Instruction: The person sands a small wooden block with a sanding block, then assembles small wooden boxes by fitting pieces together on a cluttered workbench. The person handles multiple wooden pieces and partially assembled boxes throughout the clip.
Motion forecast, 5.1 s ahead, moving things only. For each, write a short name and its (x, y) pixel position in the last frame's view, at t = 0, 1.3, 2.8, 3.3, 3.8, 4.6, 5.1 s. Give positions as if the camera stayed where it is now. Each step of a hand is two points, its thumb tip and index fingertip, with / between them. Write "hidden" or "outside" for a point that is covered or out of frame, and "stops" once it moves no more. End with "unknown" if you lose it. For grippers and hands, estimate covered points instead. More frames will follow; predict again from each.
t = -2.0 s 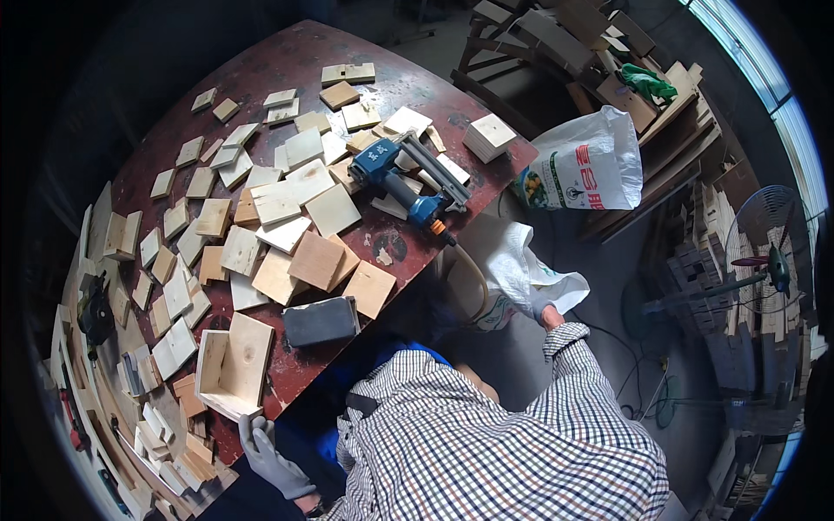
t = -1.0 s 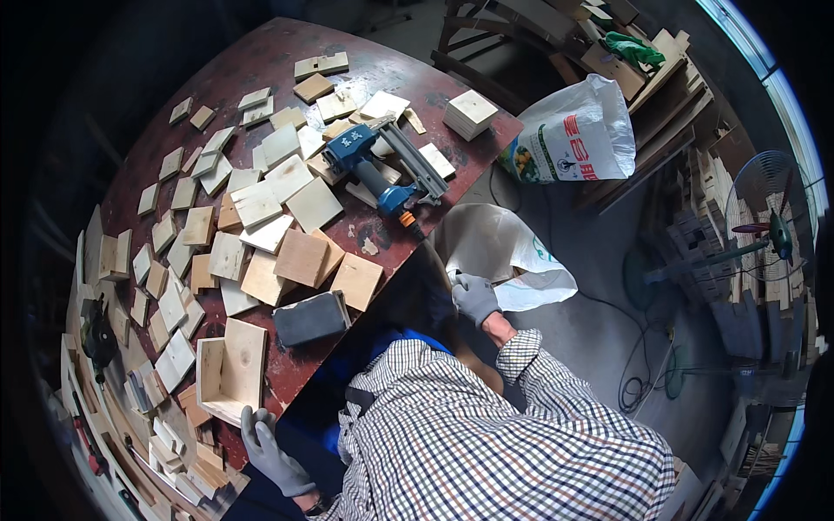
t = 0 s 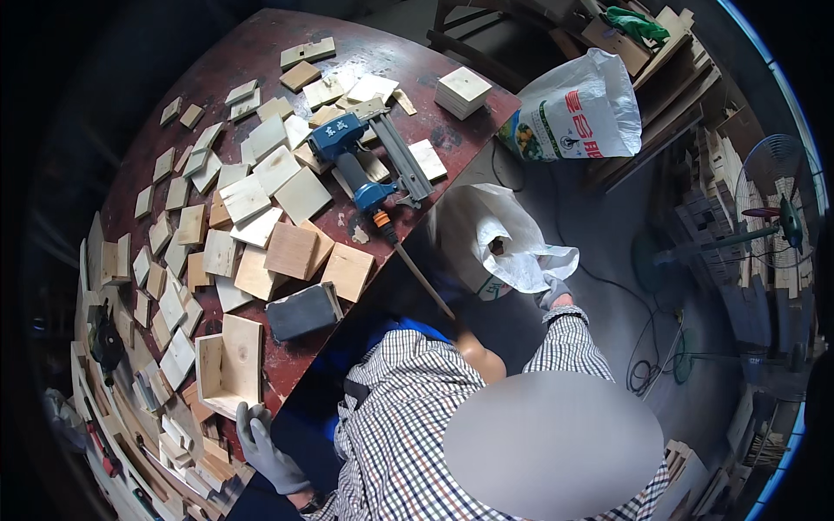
white woven sack: (498, 242) (501, 234) (457, 238) stops
dark sanding block: (304, 311) (304, 311) (304, 311) (291, 327) (342, 206) (316, 208) (316, 208)
light orange wooden square: (347, 271) (347, 271) (347, 271) (347, 271) (347, 271) (342, 276) (254, 353)
left hand: (248, 419)/(243, 404) (260, 426)/(251, 411) (295, 437)/(274, 430) (263, 386)/(234, 408) (256, 397)/(247, 402) (260, 400)/(251, 405) (285, 392)/(251, 399)
right hand: (554, 264)/(561, 265) (556, 263)/(578, 247) (341, 283)/(322, 239) (329, 329)/(283, 301) (357, 238)/(353, 185) (359, 296)/(356, 245) (285, 355)/(252, 315)

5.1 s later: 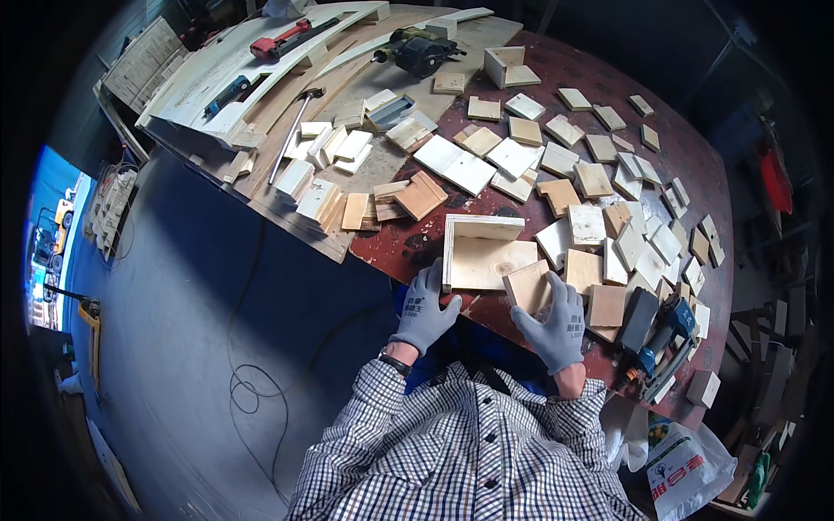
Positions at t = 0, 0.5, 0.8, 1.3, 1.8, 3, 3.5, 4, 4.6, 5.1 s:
light orange wooden square: (528, 287) (481, 255) stops
pinkish-brown wooden square: (606, 306) (606, 306) (606, 306) (609, 297) (580, 308) (519, 264) (518, 262) (517, 263) (509, 260) (553, 311)
left hand: (456, 299)/(439, 259) (456, 299)/(439, 259) (465, 287)/(443, 258) (451, 275)/(429, 261) (449, 275)/(428, 262) (463, 277)/(438, 257) (463, 277)/(437, 258) (462, 276)/(437, 256) (454, 274)/(427, 257) (445, 288)/(429, 253)
right hand: (518, 312)/(552, 274) (501, 291)/(520, 253) (495, 282)/(503, 253) (575, 298)/(600, 280) (558, 335)/(605, 307) (503, 297)/(546, 262) (514, 290)/(535, 261) (529, 294)/(563, 259) (486, 292)/(525, 257) (530, 333)/(567, 303)

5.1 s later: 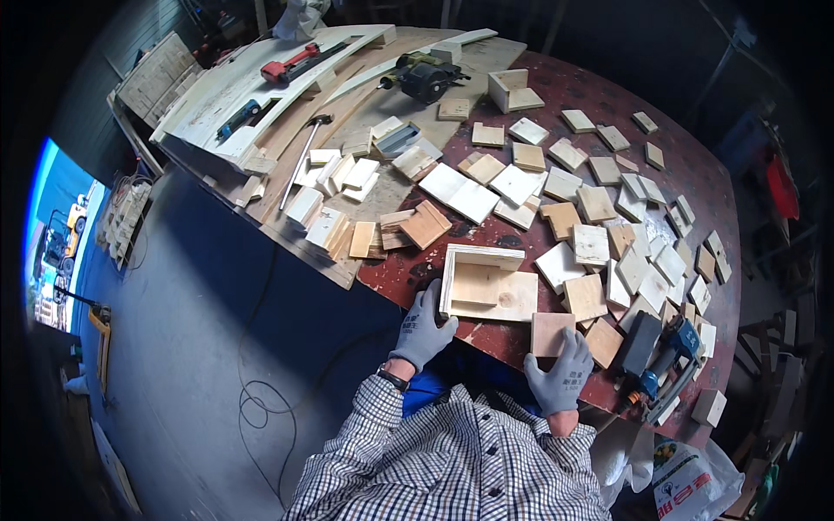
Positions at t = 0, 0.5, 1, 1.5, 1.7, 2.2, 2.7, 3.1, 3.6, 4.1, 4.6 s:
pinkish-brown wooden square: (553, 335) (575, 341) stops
pale knotted wooden piece: (338, 233) (329, 230) (451, 272) (472, 277) (472, 279) (483, 274) (479, 277) (337, 216) (330, 230) stops
left hand: (447, 315)/(430, 282) (337, 246)/(312, 221) (433, 299)/(438, 253) (452, 300)/(463, 265) (456, 299)/(468, 248) (464, 297)/(491, 284) (477, 306)/(490, 298) (358, 226)/(351, 203) (344, 237)/(332, 205) (462, 307)/(430, 275) (460, 299)/(436, 275)
right hand: (530, 357)/(567, 327) (556, 365)/(587, 340) (544, 360)/(579, 339) (546, 358)/(577, 338) (546, 359)/(576, 339) (546, 358)/(574, 339) (544, 355)/(572, 336) (549, 359)/(576, 339) (548, 357)/(576, 337) (571, 281)/(592, 251) (576, 199)/(596, 189)

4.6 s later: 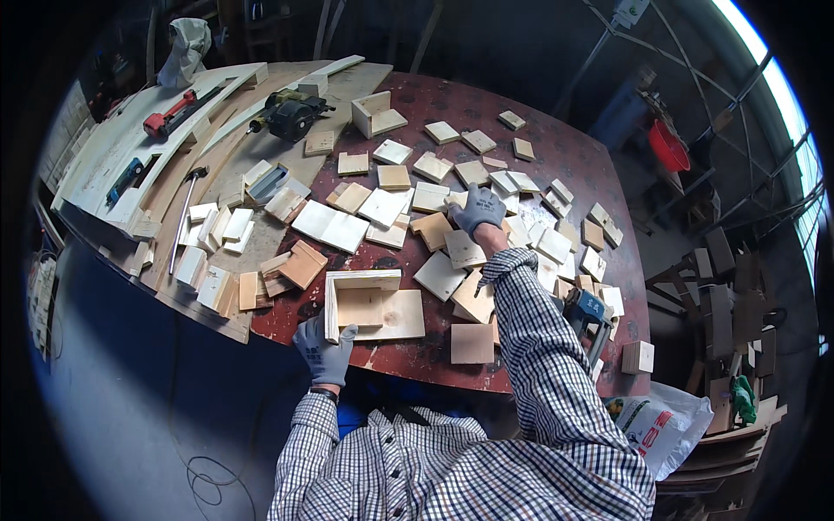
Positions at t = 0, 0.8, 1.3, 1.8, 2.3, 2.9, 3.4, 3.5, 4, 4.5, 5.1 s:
notched orange wooden piece: (433, 231) (427, 229) (435, 220) (365, 305) (360, 309) (418, 267) (415, 243) stops
tan wooden square: (394, 177) (394, 177) (394, 177) (394, 177) (394, 177) (394, 177) (394, 177) (396, 178) (389, 177) (381, 312) (360, 311)
left hand: (356, 328)/(329, 309) (359, 324)/(334, 308) (360, 323)/(334, 310) (349, 329)/(331, 313) (350, 335)/(330, 311) (359, 333)/(330, 316) (363, 332)/(335, 319) (362, 335)/(334, 316) (370, 338)/(342, 314) (366, 333)/(338, 312) (354, 338)/(335, 312)
right hand: (453, 209)/(472, 195) (424, 236)/(429, 214) (445, 216)/(459, 222) (383, 308)/(399, 287) (376, 332)/(387, 295) (418, 297)/(428, 265) (409, 207)/(422, 191) (391, 193)/(414, 175) (392, 176)/(415, 176) (407, 336)/(403, 298) (381, 337)/(387, 298)

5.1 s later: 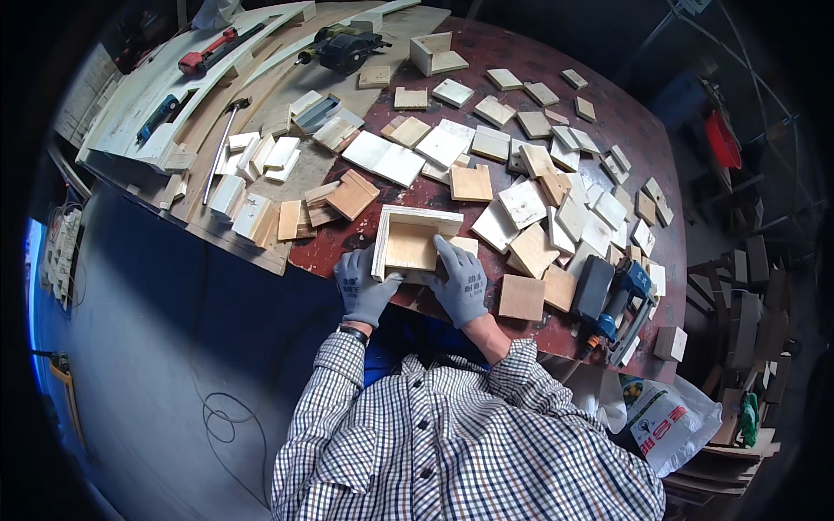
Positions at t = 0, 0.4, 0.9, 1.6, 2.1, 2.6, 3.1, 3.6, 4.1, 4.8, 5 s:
light orange wooden square: (411, 247) (411, 247) (411, 247) (411, 247) (411, 247) (411, 247) (410, 245) (408, 242) (459, 170) (430, 192) (430, 192)
tan wooden square: (412, 246) (412, 245) (507, 191) (476, 262) (486, 260) stops
left hand: (396, 277)/(379, 248) (409, 270)/(380, 249) (407, 269)/(379, 246) (397, 270)/(370, 253) (389, 269)/(363, 254) (390, 270)/(364, 254) (393, 269)/(368, 252) (382, 269)/(363, 253) (382, 267)/(365, 255) (391, 271)/(377, 253) (391, 271)/(377, 251)
right hand: (426, 278)/(438, 236) (427, 276)/(432, 233) (499, 218)/(516, 193) (474, 294)/(475, 267) (505, 326)/(533, 298) (514, 312)/(541, 290) (421, 277)/(431, 248) (419, 259)/(423, 237) (466, 186)/(471, 176) (541, 148)/(545, 151) (558, 168)/(538, 181)

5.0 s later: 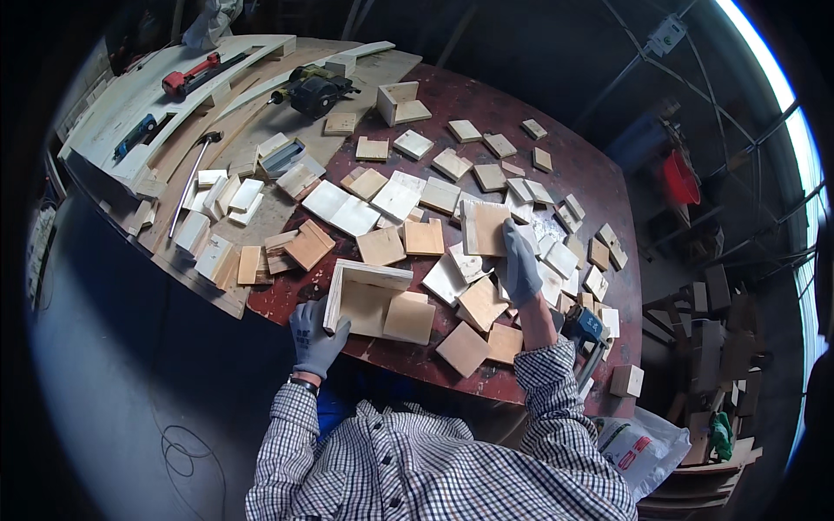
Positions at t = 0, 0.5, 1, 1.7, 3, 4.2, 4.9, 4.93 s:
pinkish-brown wooden square: (464, 349) (464, 349) (464, 349) (462, 350) (363, 295) (366, 308) (360, 297) (360, 296)
cream and orange wooden square: (486, 228) (369, 299) (364, 302) (357, 298) hidden hidden hidden hidden
left hand: (344, 321)/(331, 301) (343, 326)/(330, 296) (346, 329)/(330, 300) (348, 325)/(326, 302) (348, 321)/(322, 298) (348, 325)/(330, 296) (361, 321)/(331, 297) (361, 321)/(331, 297)
right hand: (508, 223)/(488, 236) (373, 322)/(390, 295) (384, 330)/(392, 309) (455, 378)/(480, 335) (376, 321)/(385, 314) (393, 323)/(390, 298) (378, 322)/(389, 287) (378, 322)/(388, 286)

